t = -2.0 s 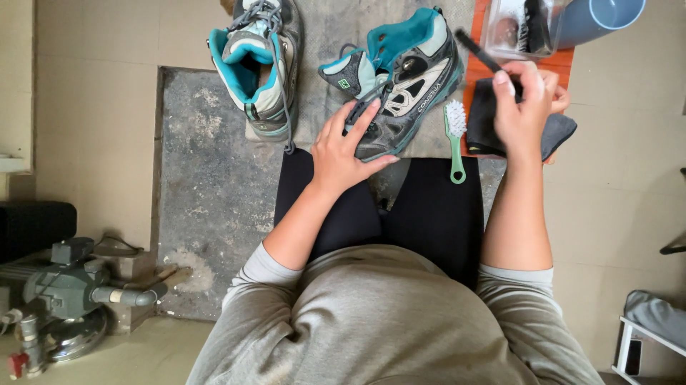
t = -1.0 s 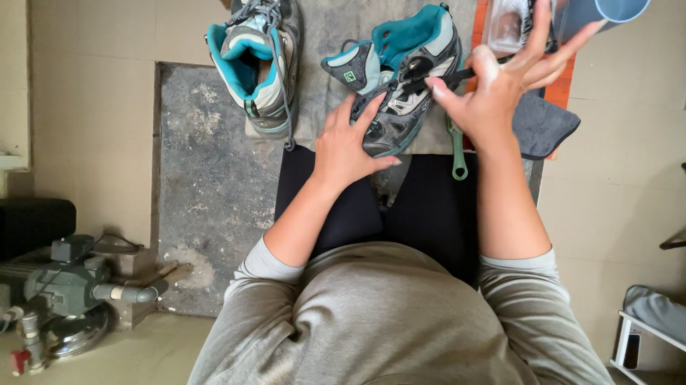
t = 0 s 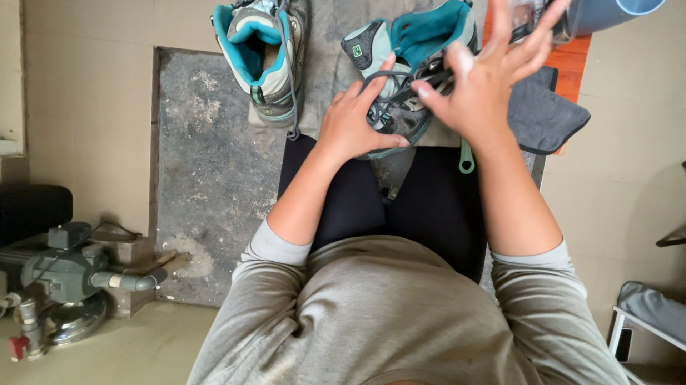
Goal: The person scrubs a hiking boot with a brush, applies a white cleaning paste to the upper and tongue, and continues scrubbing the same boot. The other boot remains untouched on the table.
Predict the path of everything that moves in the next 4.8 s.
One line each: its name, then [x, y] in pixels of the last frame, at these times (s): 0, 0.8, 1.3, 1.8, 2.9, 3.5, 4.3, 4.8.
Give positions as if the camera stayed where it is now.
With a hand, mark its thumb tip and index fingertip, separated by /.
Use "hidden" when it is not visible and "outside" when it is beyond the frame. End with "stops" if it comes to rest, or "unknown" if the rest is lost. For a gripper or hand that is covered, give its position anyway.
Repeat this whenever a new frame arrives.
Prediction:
thin black brush: [456, 73] [470, 60] [457, 73] [458, 82] [473, 80] [449, 91] [466, 84] [463, 87]
left hand: [405, 143]/[391, 60] [408, 141]/[392, 51] [408, 138]/[392, 50] [408, 139]/[391, 52] [407, 138]/[388, 50] [409, 142]/[391, 53] [407, 137]/[384, 48] [404, 136]/[381, 47]
right hand: [406, 71]/[455, 73] [413, 64]/[461, 66] [404, 89]/[448, 81] [406, 84]/[450, 90] [416, 82]/[460, 90] [397, 99]/[434, 96] [413, 86]/[452, 92] [416, 91]/[452, 100]

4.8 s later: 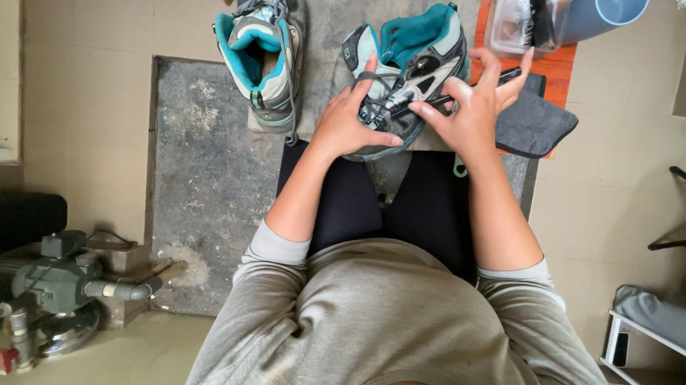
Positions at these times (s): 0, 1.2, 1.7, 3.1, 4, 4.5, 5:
thin black brush: [456, 94] [490, 91] [488, 91] [441, 105] [448, 109] [452, 99] [464, 92]
left hand: [399, 142]/[375, 56] [399, 138]/[370, 54] [398, 136]/[366, 52] [431, 69]/[398, 89] [430, 49]/[407, 71] [403, 32]/[387, 54] [413, 34]/[403, 56]
right hand: [410, 99]/[446, 107] [448, 80]/[481, 98] [445, 85]/[478, 106] [408, 116]/[431, 111] [412, 119]/[442, 103] [407, 108]/[452, 77] [416, 112]/[468, 80]

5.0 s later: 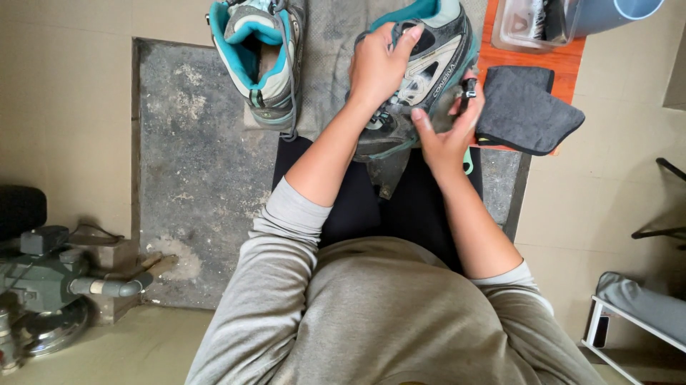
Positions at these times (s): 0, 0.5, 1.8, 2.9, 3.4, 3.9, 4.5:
thin black brush: [467, 91] [544, 22] [543, 22] [449, 58] [441, 72] [443, 82] [450, 66]
left hand: [417, 28]/[405, 51] [435, 48]/[427, 36] [440, 111]/[416, 103] [407, 68]/[391, 97] [397, 76]/[424, 52] [439, 116]/[432, 55] [443, 95]/[415, 7]
right hand: [417, 110]/[472, 78] [547, 40]/[554, 26] [540, 34]/[557, 7] [451, 56]/[434, 55] [426, 88]/[430, 41] [431, 76]/[440, 58] [439, 68]/[436, 61]

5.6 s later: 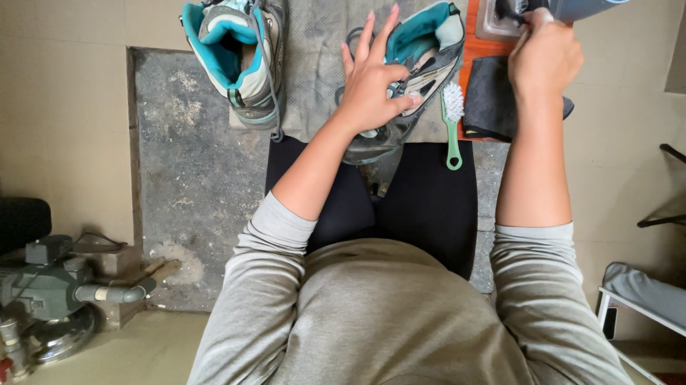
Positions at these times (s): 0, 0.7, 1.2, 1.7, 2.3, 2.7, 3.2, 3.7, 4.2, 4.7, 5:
thin black brush: [525, 15] [498, 49] [472, 83] [474, 76] [467, 79] [494, 71] [484, 75] [478, 68] [502, 57] [492, 60] [480, 71]
left hand: [421, 99]/[400, 97] [417, 92]/[400, 88] [420, 94]/[401, 85] [418, 89]/[401, 82] [421, 83]/[406, 80] [417, 84]/[406, 70] [417, 85]/[400, 72] [410, 83]/[399, 68] [410, 72]/[399, 65] [393, 55]/[393, 69] [390, 56]/[394, 65]
right hand: [532, 29]/[526, 17] [506, 45]/[498, 52] [435, 78]/[458, 88] [443, 63]/[466, 80] [421, 67]/[448, 87] [451, 52]/[481, 82] [445, 68]/[466, 82] [436, 67]/[460, 77] [476, 42]/[493, 60] [458, 45]/[481, 60] [436, 62]/[464, 73]

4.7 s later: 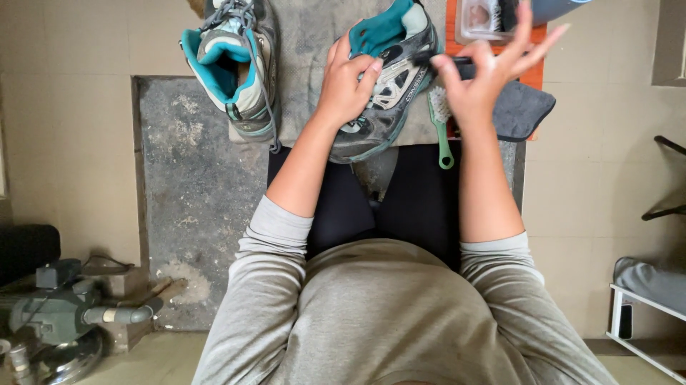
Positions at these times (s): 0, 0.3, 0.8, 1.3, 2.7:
thin black brush: [469, 61] [459, 71] [446, 80] [471, 70] [473, 71]
left hand: [378, 63]/[379, 76] [375, 64]/[379, 72] [376, 66]/[380, 68] [385, 63]/[389, 41] [407, 111]/[400, 61]
right hand: [437, 49]/[460, 62] [417, 66]/[445, 75] [404, 79]/[434, 88] [429, 58]/[458, 80] [425, 74]/[454, 73]

